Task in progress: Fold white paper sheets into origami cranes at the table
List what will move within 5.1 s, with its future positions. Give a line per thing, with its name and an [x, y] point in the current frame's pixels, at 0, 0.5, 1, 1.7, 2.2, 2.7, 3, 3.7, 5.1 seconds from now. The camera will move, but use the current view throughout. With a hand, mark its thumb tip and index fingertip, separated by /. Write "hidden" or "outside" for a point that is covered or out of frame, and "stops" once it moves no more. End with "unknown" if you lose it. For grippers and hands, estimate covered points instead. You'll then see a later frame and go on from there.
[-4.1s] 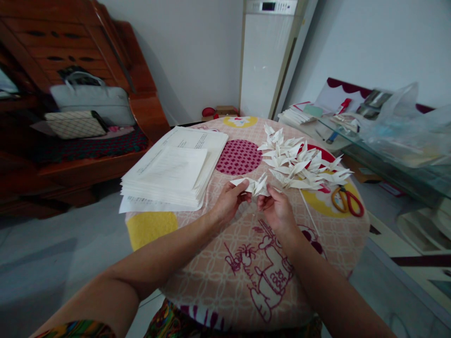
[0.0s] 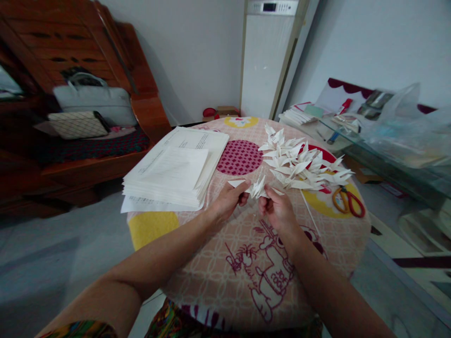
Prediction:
left hand: [254, 182]/[246, 194] [254, 181]/[247, 194] [253, 181]/[247, 194] [251, 180]/[245, 190] [246, 177]/[240, 185] [244, 175]/[238, 185] [250, 185]/[248, 192] [253, 186]/[247, 195] [252, 185]/[244, 194]
right hand: [264, 185]/[263, 197] [265, 185]/[263, 196] [266, 184]/[264, 198] [268, 183]/[265, 197] [271, 182]/[270, 194] [275, 182]/[276, 198] [275, 182]/[278, 200] [264, 185]/[263, 201] [270, 184]/[269, 199]

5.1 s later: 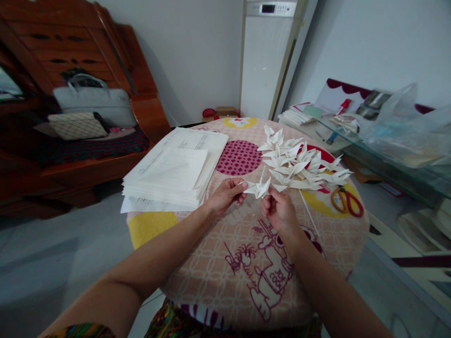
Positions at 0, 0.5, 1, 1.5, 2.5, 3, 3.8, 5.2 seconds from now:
white paper crane: [259, 190] [260, 193] [260, 194] [262, 192] [249, 208] [252, 204] [255, 192] [256, 192]
left hand: [251, 185]/[243, 194] [252, 189]/[246, 196] [250, 189]/[244, 198] [247, 189]/[241, 197] [252, 198]/[248, 198] [248, 190]/[253, 184] [253, 182]/[248, 194] [253, 181]/[251, 194]
right hand: [269, 184]/[268, 199] [271, 183]/[268, 196] [271, 184]/[271, 194] [272, 184]/[274, 194] [257, 193]/[257, 204] [260, 193]/[260, 202] [264, 186]/[262, 196] [263, 186]/[262, 197]

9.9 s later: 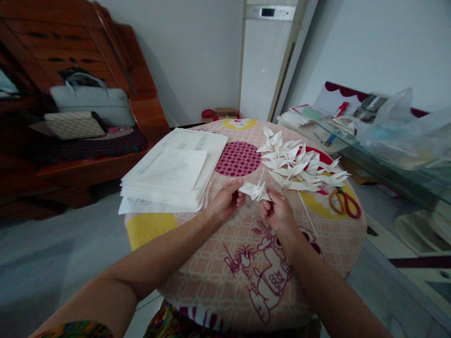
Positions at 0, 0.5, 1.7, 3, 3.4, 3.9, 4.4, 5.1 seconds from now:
left hand: [246, 181]/[239, 192] [245, 180]/[238, 190] [240, 175]/[233, 187] [249, 185]/[244, 191] [234, 163]/[244, 181] [254, 185]/[248, 200] [256, 186]/[248, 203] [249, 183]/[244, 205]
right hand: [266, 186]/[268, 199] [269, 186]/[271, 200] [276, 184]/[280, 198] [278, 181]/[269, 193] [272, 184]/[273, 194] [267, 193]/[268, 204] [269, 190]/[272, 207] [269, 191]/[271, 209]

